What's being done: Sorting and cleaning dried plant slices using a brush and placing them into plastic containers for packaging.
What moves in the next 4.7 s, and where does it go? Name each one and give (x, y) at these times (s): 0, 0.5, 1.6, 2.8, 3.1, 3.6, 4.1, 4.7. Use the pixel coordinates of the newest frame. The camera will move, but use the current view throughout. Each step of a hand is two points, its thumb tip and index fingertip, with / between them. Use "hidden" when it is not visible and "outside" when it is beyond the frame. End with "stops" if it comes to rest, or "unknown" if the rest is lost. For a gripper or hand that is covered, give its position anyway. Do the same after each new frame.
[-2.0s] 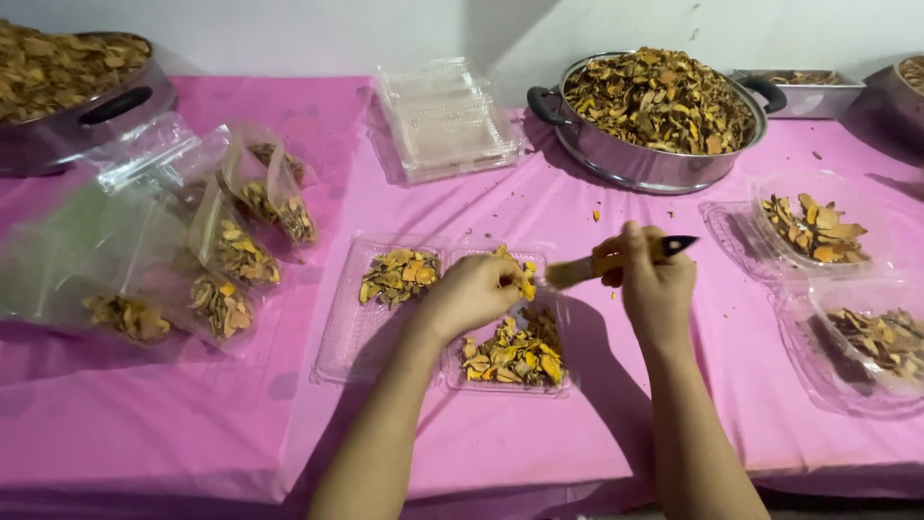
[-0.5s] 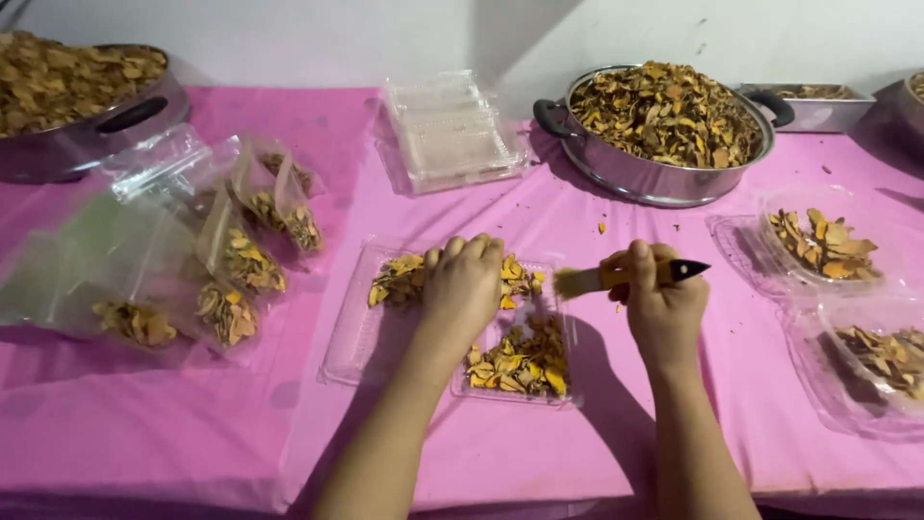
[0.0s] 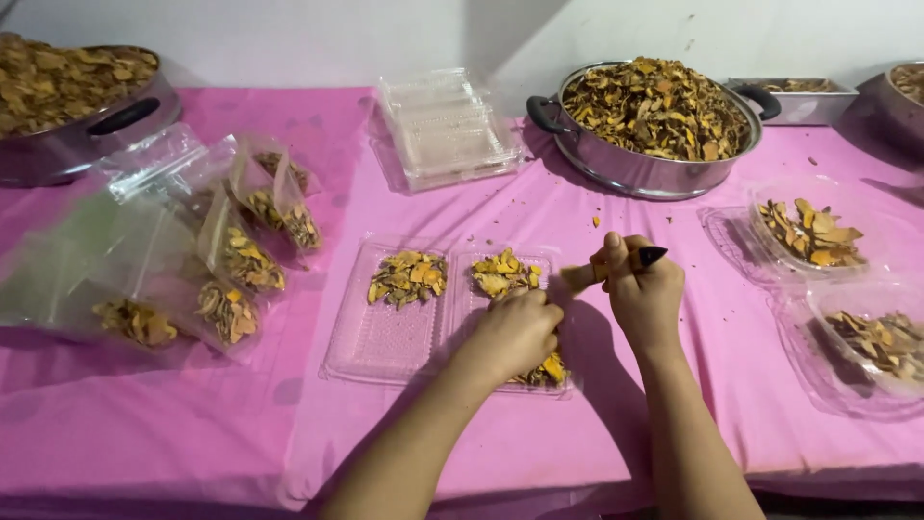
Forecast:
dried yellow-brown plant slice: hidden hidden (527, 290) (531, 283) (531, 287) (532, 293) (534, 286) (517, 260)
left hand: (553, 339)/(553, 329) (540, 329)/(545, 321) (528, 332)/(538, 322) (524, 307)/(542, 287) (527, 307)/(542, 292) (523, 306)/(538, 294) (525, 299)/(543, 297) (519, 263)/(524, 256)
right hand: (610, 232)/(598, 259) (611, 231)/(597, 259) (616, 235)/(602, 259) (617, 234)/(601, 258) (616, 233)/(600, 258) (614, 235)/(600, 259) (611, 236)/(602, 255) (620, 249)/(597, 278)

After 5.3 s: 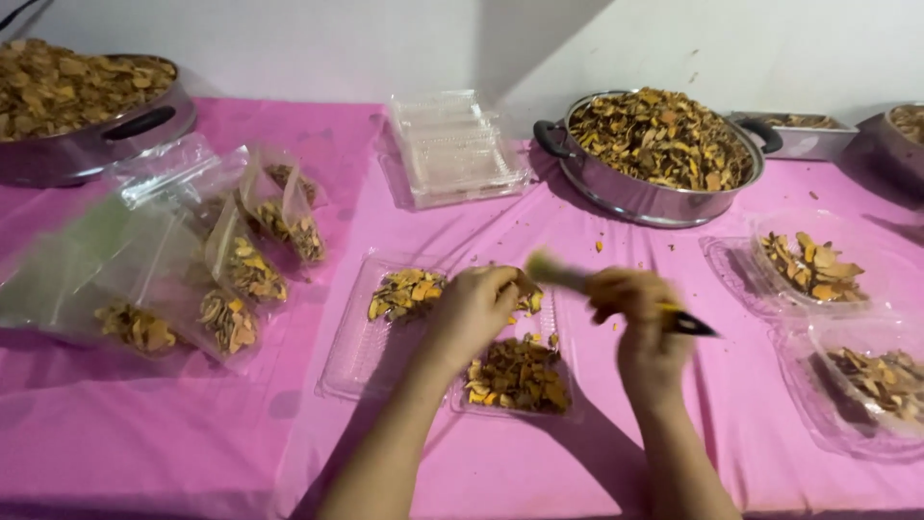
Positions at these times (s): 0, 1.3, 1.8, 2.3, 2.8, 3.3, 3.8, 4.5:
yellow paintbrush with black tip: (621, 296) (605, 318) (604, 306) (603, 309) (601, 309) (602, 309) (639, 306) (641, 388)
left hand: (518, 299)/(524, 291) (517, 310)/(521, 304) (495, 296)/(495, 274) (499, 352)/(485, 343) (518, 331)/(513, 321) (522, 368)/(519, 358) (528, 353)/(533, 349) (508, 307)/(512, 293)
right hand: (645, 277)/(608, 302) (614, 281)/(596, 315) (610, 270)/(590, 298) (589, 275)/(581, 306) (588, 277)/(581, 308) (588, 275)/(584, 306) (648, 270)/(624, 297) (654, 366)/(622, 370)

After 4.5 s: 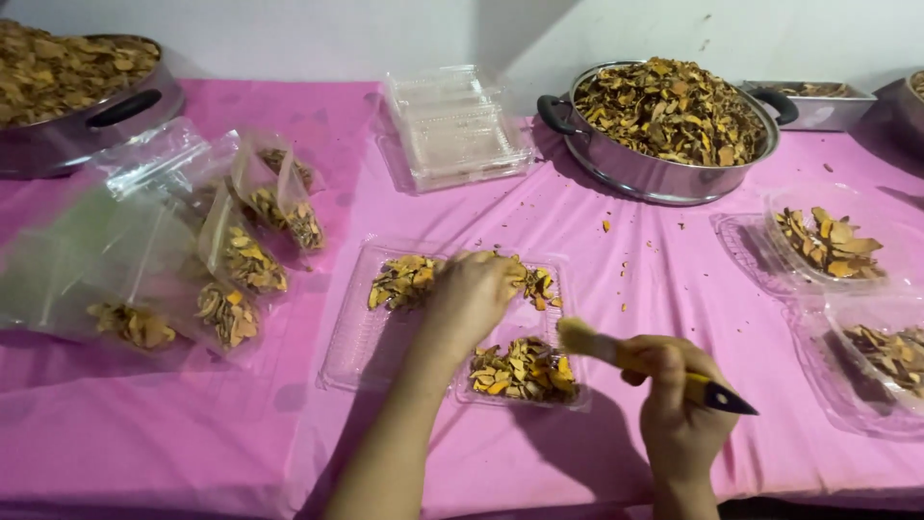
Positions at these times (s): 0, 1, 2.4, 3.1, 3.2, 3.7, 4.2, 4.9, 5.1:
yellow paintbrush with black tip: (654, 370) (627, 268) (652, 356) (634, 367) (637, 369) (666, 371) (623, 353) (646, 362) (647, 362)
left hand: (515, 289)/(519, 275) (558, 354)/(530, 319) (547, 289)/(554, 269) (494, 268)/(499, 241) (496, 278)/(508, 246) (496, 312)/(505, 310) (533, 283)/(536, 302) (540, 363)/(531, 356) (540, 366)/(533, 353)
right hand: (668, 348)/(633, 352) (636, 235)/(614, 259) (662, 330)/(633, 337) (648, 339)/(616, 351) (651, 340)/(617, 350) (691, 342)/(655, 359) (636, 348)/(608, 338) (670, 349)/(631, 347) (670, 346)/(632, 338)

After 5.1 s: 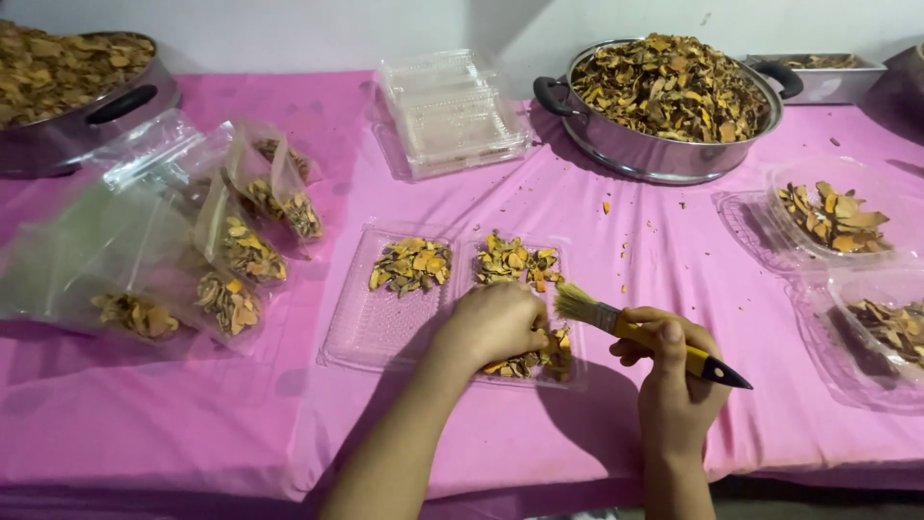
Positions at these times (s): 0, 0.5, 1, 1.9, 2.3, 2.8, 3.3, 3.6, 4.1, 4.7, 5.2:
yellow paintbrush with black tip: (648, 339) (659, 357) (631, 349) (685, 357) (652, 349) (700, 368) (700, 370) (671, 372) (665, 367) (674, 375) (688, 383)
left hand: (543, 348)/(536, 335) (536, 309)/(544, 311) (503, 268)/(506, 273) (547, 303)/(569, 296) (552, 273)/(562, 242) (578, 362)/(552, 327) (543, 319)/(561, 328) (543, 294)/(568, 291) (518, 266)/(515, 244) (516, 340)/(524, 345) (541, 340)/(530, 350)
right hand: (671, 322)/(633, 316) (687, 345)/(645, 354) (631, 329)/(607, 331) (716, 341)/(676, 341) (668, 337)/(614, 356) (730, 346)/(681, 349) (733, 358)/(687, 356) (687, 352)/(642, 360) (683, 345)/(649, 342) (696, 354)/(660, 349) (711, 360)/(670, 355)

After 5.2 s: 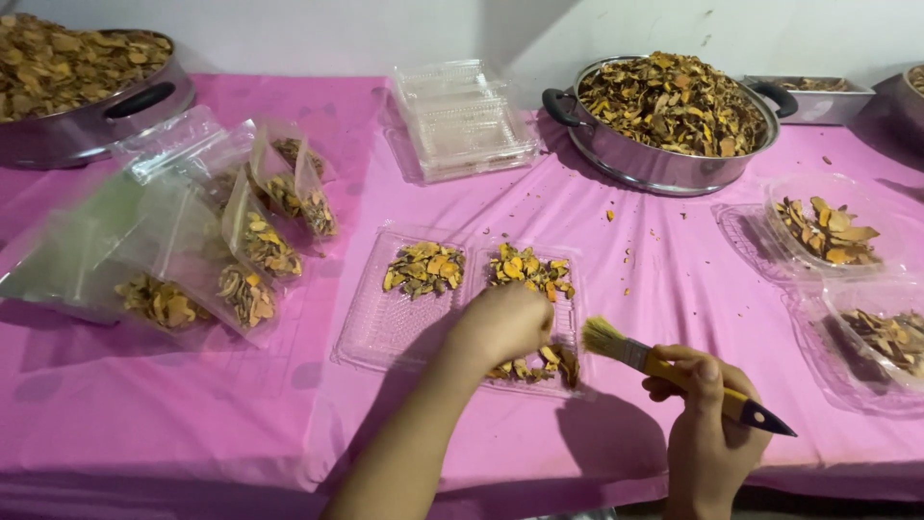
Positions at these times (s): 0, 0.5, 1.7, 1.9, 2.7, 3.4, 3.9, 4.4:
yellow paintbrush with black tip: (684, 380) (671, 385) (668, 381) (632, 386) (650, 394) (625, 392) (663, 394) (637, 396)
small dried brown plant slice: hidden hidden (567, 304) (544, 272) hidden hidden hidden hidden
left hand: (542, 339)/(530, 348) (538, 270)/(539, 280) (570, 301)/(582, 299) (546, 267)/(556, 263) (490, 334)/(499, 347) (566, 285)/(570, 267) (517, 321)/(508, 317) (549, 353)/(521, 364)
right hand: (707, 357)/(668, 353) (696, 374)/(656, 374) (707, 406)/(671, 381) (644, 380)/(620, 365) (670, 386)/(640, 370) (645, 393)/(608, 383) (672, 383)/(647, 367) (644, 385)/(624, 373)

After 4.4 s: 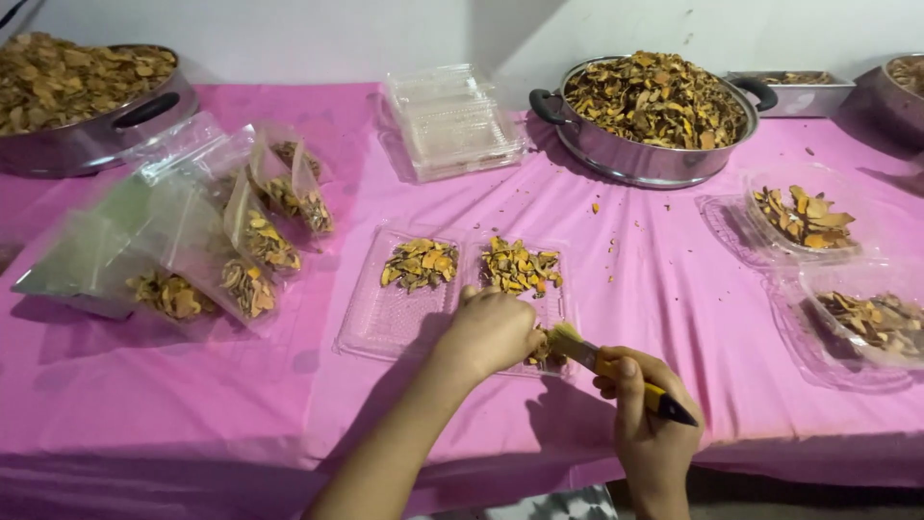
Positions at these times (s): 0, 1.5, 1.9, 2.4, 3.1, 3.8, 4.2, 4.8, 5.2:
yellow paintbrush with black tip: (621, 374) (656, 377) (624, 379) (650, 378) (613, 375) (633, 377) (639, 375) (637, 372) (656, 374)
left hand: (540, 339)/(514, 350) (491, 301)/(496, 304) (518, 345)/(522, 349) (523, 338)/(522, 351) (544, 271)/(549, 293) (493, 345)/(504, 358) (563, 368)/(538, 329) (561, 356)/(540, 355) (565, 345)/(571, 338)
right hand: (627, 363)/(610, 354) (663, 359)/(642, 351) (629, 367)/(611, 358) (661, 363)/(639, 355) (617, 362)/(599, 353) (637, 365)/(624, 357) (641, 364)/(627, 356) (636, 361)/(622, 356) (662, 358)/(643, 351)

